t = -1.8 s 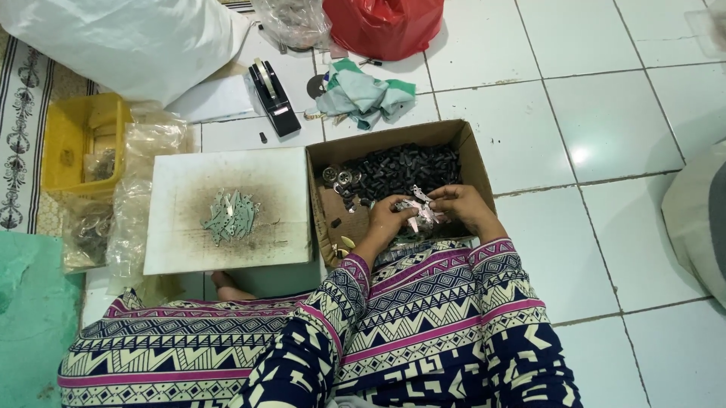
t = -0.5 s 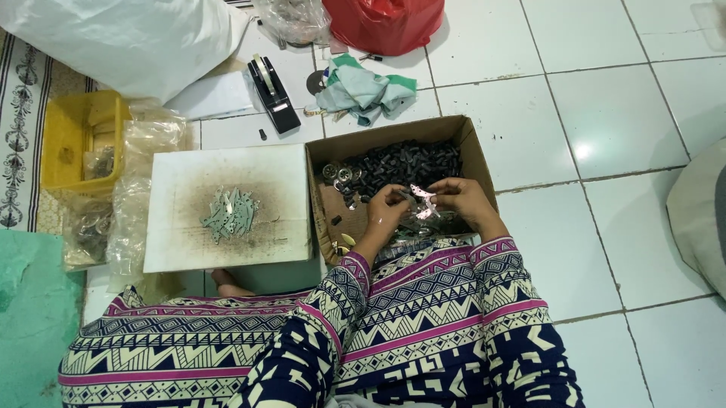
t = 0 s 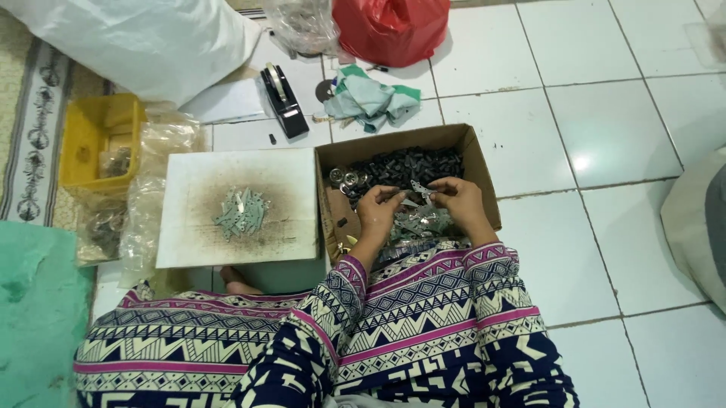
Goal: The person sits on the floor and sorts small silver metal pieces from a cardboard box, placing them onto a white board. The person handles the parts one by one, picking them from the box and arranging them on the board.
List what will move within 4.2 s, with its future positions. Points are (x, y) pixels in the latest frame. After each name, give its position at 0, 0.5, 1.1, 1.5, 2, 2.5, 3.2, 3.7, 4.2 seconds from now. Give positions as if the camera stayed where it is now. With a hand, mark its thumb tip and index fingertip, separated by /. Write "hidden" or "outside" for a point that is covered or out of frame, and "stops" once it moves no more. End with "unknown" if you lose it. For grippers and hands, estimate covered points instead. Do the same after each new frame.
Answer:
bunch of silver metal pieces: (417, 195) (302, 199) (228, 211) (240, 205) (251, 203) hidden hidden hidden hidden
left hand: (405, 193)/(398, 189) (295, 201)/(285, 193) (224, 209)/(220, 201) (235, 208)/(231, 202) (230, 200)/(231, 190) (259, 206)/(252, 190) (400, 221)/(406, 209) (410, 220)/(412, 215) (415, 226)/(416, 220)
right hand: (430, 196)/(430, 186) (317, 197)/(315, 182) (243, 208)/(241, 199) (258, 210)/(264, 206) (333, 210)/(334, 209) (329, 228)/(339, 229) (444, 220)/(440, 213) (431, 236)/(427, 209) (428, 228)/(427, 220)

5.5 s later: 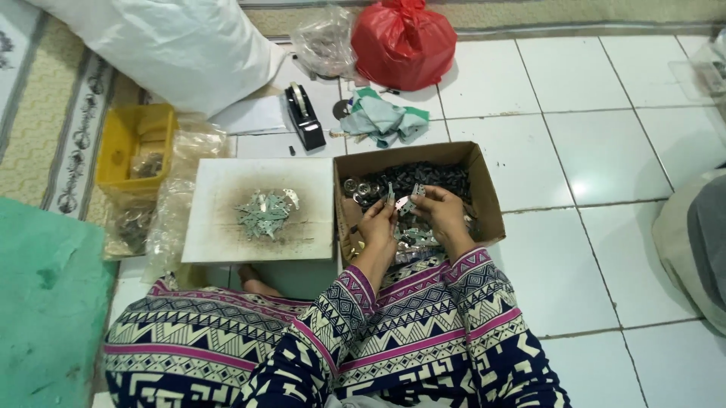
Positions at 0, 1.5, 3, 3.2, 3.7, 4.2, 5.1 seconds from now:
bunch of silver metal pieces: (404, 201) (263, 203) hidden hidden hidden hidden hidden
bunch of silver metal pieces: hidden hidden hidden hidden (436, 235) (434, 234) (435, 220)
left hand: (393, 197)/(386, 199) (234, 203)/(235, 196) (376, 231)/(382, 223) (397, 237)/(403, 226) (416, 235)/(418, 230) (424, 242)/(420, 239) (433, 219)/(422, 210)
right hand: (409, 194)/(418, 187) (285, 188)/(279, 183) (420, 208)/(417, 201) (450, 223)/(446, 216) (454, 235)/(450, 216) (450, 247)/(449, 238) (440, 215)/(442, 207)

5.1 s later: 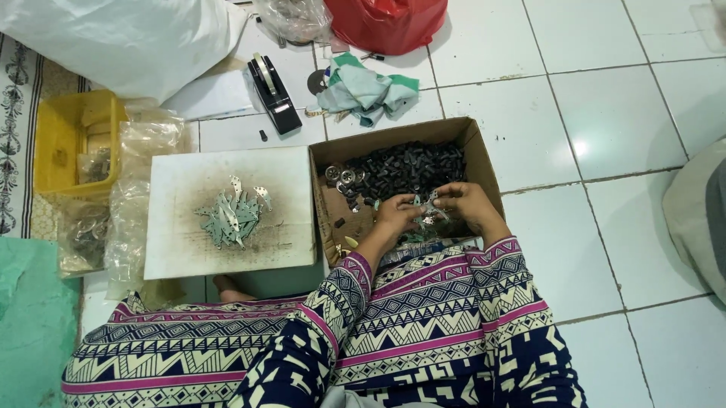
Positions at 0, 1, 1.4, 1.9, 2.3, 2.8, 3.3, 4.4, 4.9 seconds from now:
bunch of silver metal pieces: (427, 209) (418, 193) (406, 189) (394, 194) (363, 207) (260, 212) (227, 207) hidden hidden
left hand: (425, 208)/(413, 197) (412, 198)/(410, 183) (398, 190)/(389, 170) (380, 198)/(371, 176) (346, 207)/(338, 184) (251, 221)/(244, 197) (204, 199)/(210, 186) (184, 191)/(186, 179) (389, 202)/(393, 190)
right hand: (432, 205)/(434, 194) (427, 199)/(427, 181) (419, 192)/(422, 172) (411, 196)/(415, 176) (383, 210)/(398, 185) (272, 223)/(287, 199) (235, 210)/(251, 186) (352, 180)/(355, 162) (449, 204)/(445, 191)

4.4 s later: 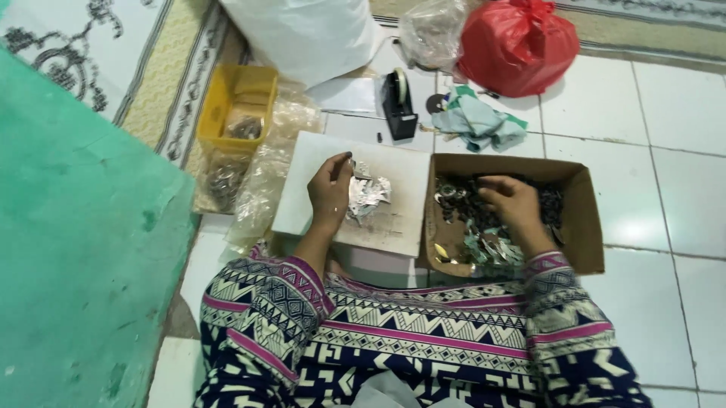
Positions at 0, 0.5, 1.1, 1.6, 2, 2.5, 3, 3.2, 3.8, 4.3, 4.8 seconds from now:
bunch of silver metal pieces: hidden hidden (505, 248) (511, 235) (518, 226) (500, 216) (387, 195) (360, 192) (364, 190) hidden hidden
left hand: (348, 163)/(348, 155) (496, 221)/(501, 211) (488, 246)/(488, 244) (503, 233)/(498, 222) (518, 228)/(508, 220) (496, 220)/(484, 207) (382, 207)/(371, 188) (355, 203)/(344, 181) (335, 188)/(331, 168) (418, 213)/(426, 199) (490, 260)/(491, 249)
right hand: (480, 191)/(485, 176) (549, 237)/(546, 225) (511, 255)/(513, 249) (516, 245)/(514, 233) (519, 228)/(518, 217) (503, 216)/(504, 208) (395, 197)/(395, 192) (368, 191)/(371, 187) (397, 191)/(397, 181) (557, 235)/(559, 226) (537, 259)/(541, 256)

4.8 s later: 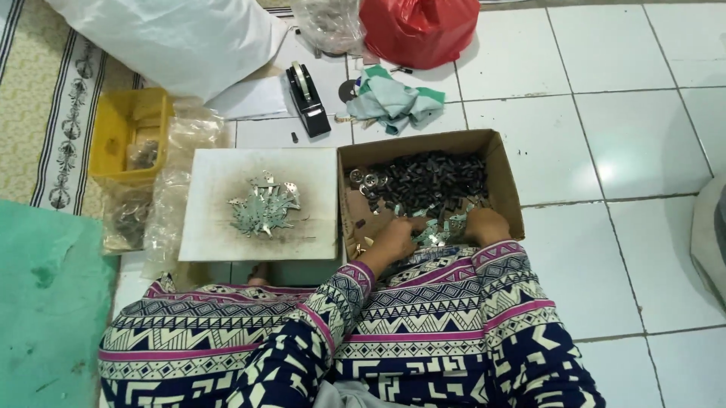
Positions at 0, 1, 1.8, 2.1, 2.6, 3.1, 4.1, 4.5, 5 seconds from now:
bunch of silver metal pieces: (440, 230) (429, 229) (427, 220) (418, 212) (362, 212) (261, 202) hidden hidden hidden
left hand: (414, 247)/(416, 235) (420, 228)/(420, 222) (424, 214)/(415, 200) (421, 210)/(407, 197) (364, 210)/(349, 196) (262, 208)/(247, 193) (386, 230)/(392, 218) (413, 234)/(420, 227) (412, 234)/(418, 223)
right hand: (466, 236)/(472, 231) (443, 227)/(442, 223) (439, 216)/(440, 210) (424, 211)/(427, 201) (368, 212)/(371, 203) (265, 204)/(272, 193) (464, 223)/(465, 212) (437, 238)/(433, 228) (436, 241)/(441, 232)

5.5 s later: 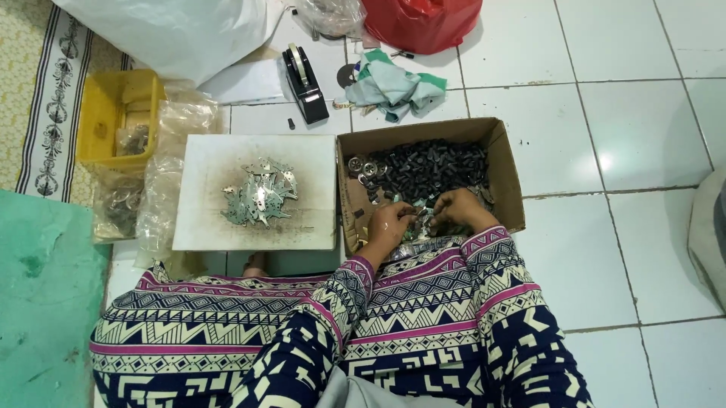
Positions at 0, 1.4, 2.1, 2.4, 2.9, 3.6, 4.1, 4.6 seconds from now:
bunch of silver metal pieces: (422, 218) (414, 206) (385, 202) (383, 202) (384, 205) (398, 210) (403, 207) (403, 202)
left hand: (409, 216)/(411, 211) (415, 201)/(409, 193) (392, 208)/(377, 191) (387, 208)/(376, 189) (387, 210)/(376, 191) (392, 210)/(380, 192) (405, 214)/(396, 199) (396, 207)/(391, 196)
right hand: (432, 223)/(435, 213) (419, 209)/(420, 204) (406, 224)/(403, 210) (397, 220)/(404, 212) (396, 222)/(402, 210) (413, 213)/(409, 198) (412, 207)/(414, 188) (412, 193)/(417, 168)

